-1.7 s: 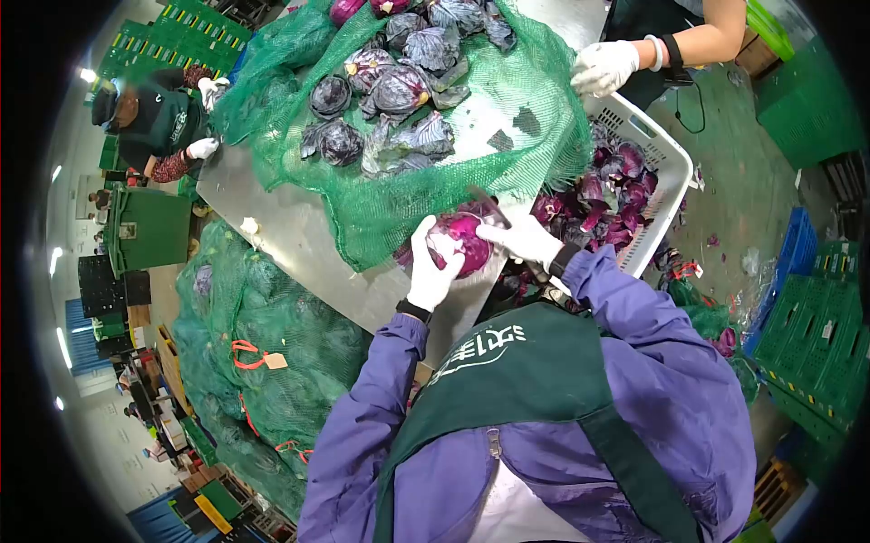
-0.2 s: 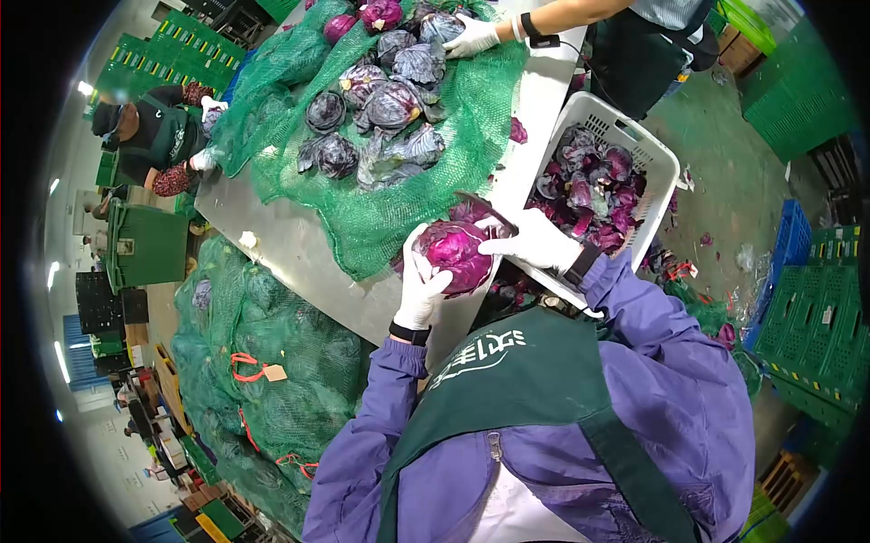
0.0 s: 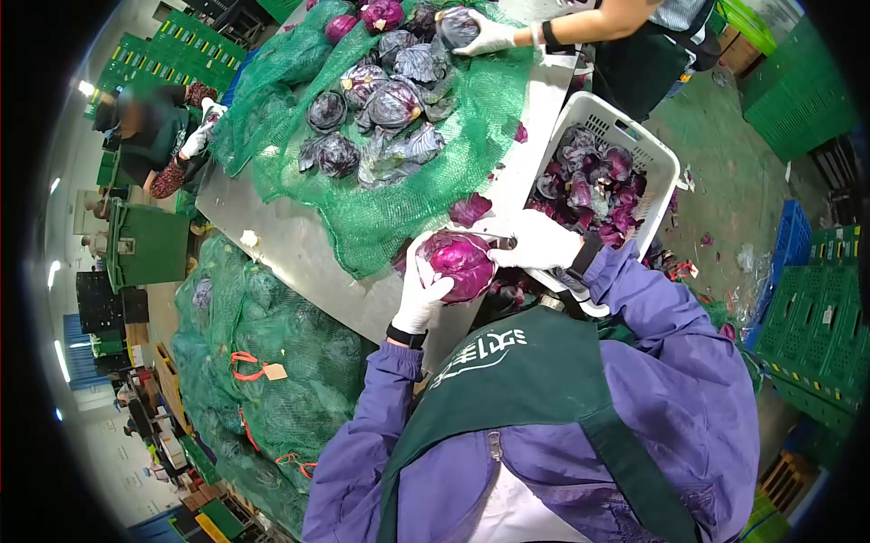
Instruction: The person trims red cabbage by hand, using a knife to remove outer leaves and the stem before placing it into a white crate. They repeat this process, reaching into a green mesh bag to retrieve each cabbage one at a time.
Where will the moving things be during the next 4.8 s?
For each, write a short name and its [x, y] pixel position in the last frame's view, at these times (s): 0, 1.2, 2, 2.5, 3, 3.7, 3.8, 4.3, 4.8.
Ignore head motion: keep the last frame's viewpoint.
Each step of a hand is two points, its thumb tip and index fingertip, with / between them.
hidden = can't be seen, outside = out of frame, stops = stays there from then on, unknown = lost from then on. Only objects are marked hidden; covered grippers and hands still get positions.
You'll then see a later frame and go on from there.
large red cabbage: [455, 265] [447, 257] [407, 256] [428, 286] [407, 281] [436, 66] [421, 23] hidden hidden
small red cabbage: [336, 155] [336, 155] [336, 155] [336, 155] [336, 155] [336, 155] [334, 151] [323, 160] [429, 222]
knife: [489, 238] [477, 221] [532, 211] [448, 227] [554, 181] [473, 80] [453, 47] [400, 123] [523, 266]
left hand: [454, 281]/[429, 230] [445, 277]/[414, 227] [362, 259]/[408, 239] [388, 261]/[443, 252] [414, 288]/[432, 266] [352, 154]/[329, 146] [353, 152]/[317, 143] [297, 155]/[317, 157] [376, 222]/[419, 204]
right hand: [492, 251]/[475, 229] [491, 245]/[496, 248] [519, 208]/[517, 200] [455, 278]/[437, 249] [544, 207]/[543, 187] [460, 44]/[453, 52] [442, 3]/[438, 12] [387, 135]/[385, 144] [534, 238]/[534, 235]

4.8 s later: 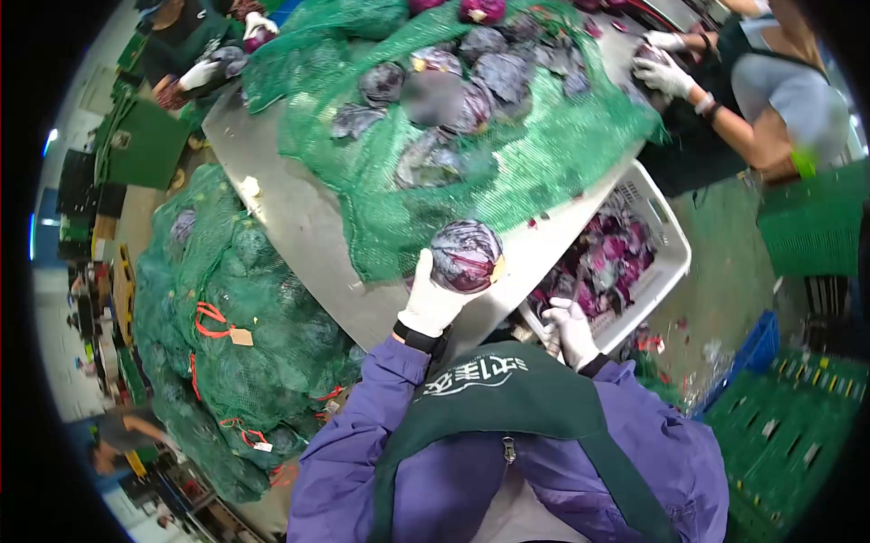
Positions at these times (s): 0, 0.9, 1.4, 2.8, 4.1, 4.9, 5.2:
small red cabbage: [466, 257] [489, 298] [477, 297] [468, 289] [490, 276] [501, 286] [480, 277]
knife: [536, 323] [516, 301] [505, 274] [510, 291] [526, 285] [555, 249] [629, 247]
left hand: [416, 243]/[463, 235] [508, 316]/[476, 278] [493, 317]/[462, 275] [468, 289]/[447, 282] [506, 286]/[481, 251] [509, 305]/[486, 252] [494, 287]/[461, 255]
right hand: [556, 302]/[555, 297] [522, 328]/[522, 313] [508, 298]/[510, 291] [513, 301]/[512, 283] [523, 292]/[525, 269] [556, 250]/[558, 238] [607, 256]/[611, 251]

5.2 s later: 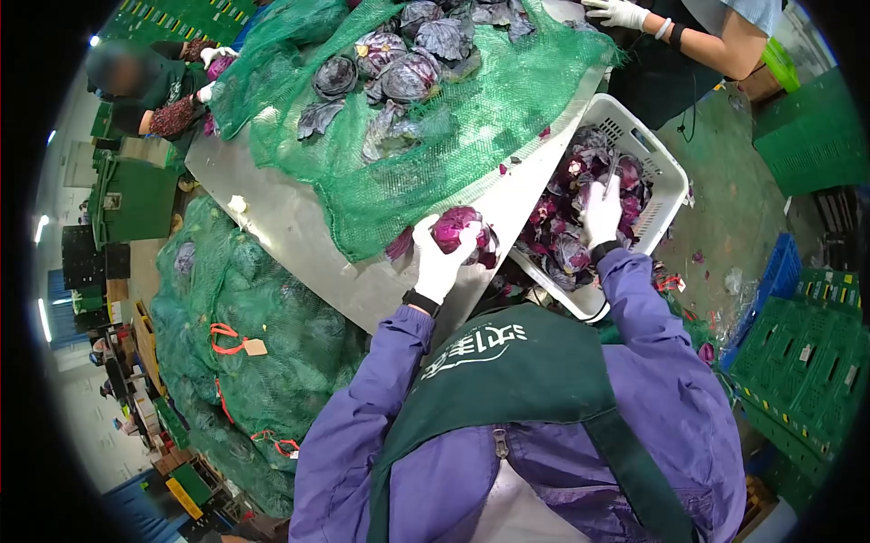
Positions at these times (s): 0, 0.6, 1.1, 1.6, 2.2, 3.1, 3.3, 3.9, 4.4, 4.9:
small red cabbage: [459, 232] [462, 228] [464, 230] [459, 258] [465, 251] [466, 254] [467, 253] [465, 263] [451, 248] [463, 251]
knife: [610, 174] [471, 209] [477, 192] [536, 169] [479, 232] [483, 236] [465, 237] [505, 220] [469, 225] [491, 224]
left hand: [473, 238]/[435, 214] [475, 227]/[444, 205] [470, 233]/[441, 207] [468, 274]/[444, 233] [483, 268]/[461, 229] [482, 275]/[443, 230] [481, 266]/[447, 231] [494, 289]/[447, 239] [460, 275]/[436, 217] [477, 276]/[445, 230]
right hand: [589, 188]/[594, 182] [481, 222]/[481, 207] [480, 212]/[483, 201] [513, 194]/[518, 180] [483, 238]/[479, 226] [476, 246]/[472, 226] [477, 257]/[485, 236] [506, 221]/[507, 207] [470, 243]/[470, 219] [492, 235]/[499, 226]

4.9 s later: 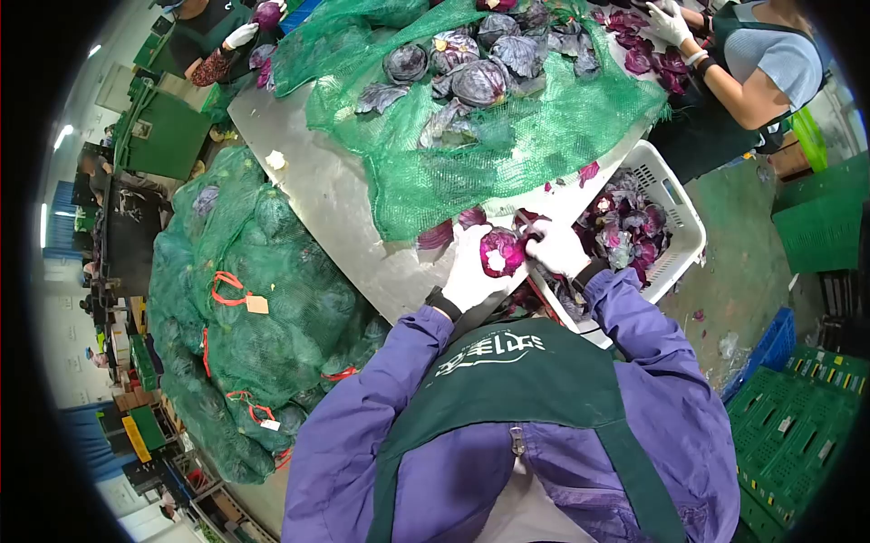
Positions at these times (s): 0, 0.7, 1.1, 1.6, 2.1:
small red cabbage: [500, 252] [506, 256] [490, 253] [476, 255] [470, 258]
knife: [530, 233] [547, 218] [505, 230] [502, 226] [624, 223]
purple cabbage leaf: [530, 223] [552, 194] stops
left hand: [507, 279]/[488, 228] [510, 283]/[498, 231] [507, 278]/[482, 227] [491, 283]/[475, 228] [469, 257]/[453, 235]
right hand: [530, 244]/[536, 237] [539, 231]/[544, 227] [502, 241]/[509, 223] [507, 237]/[510, 223] [609, 239]/[619, 231]

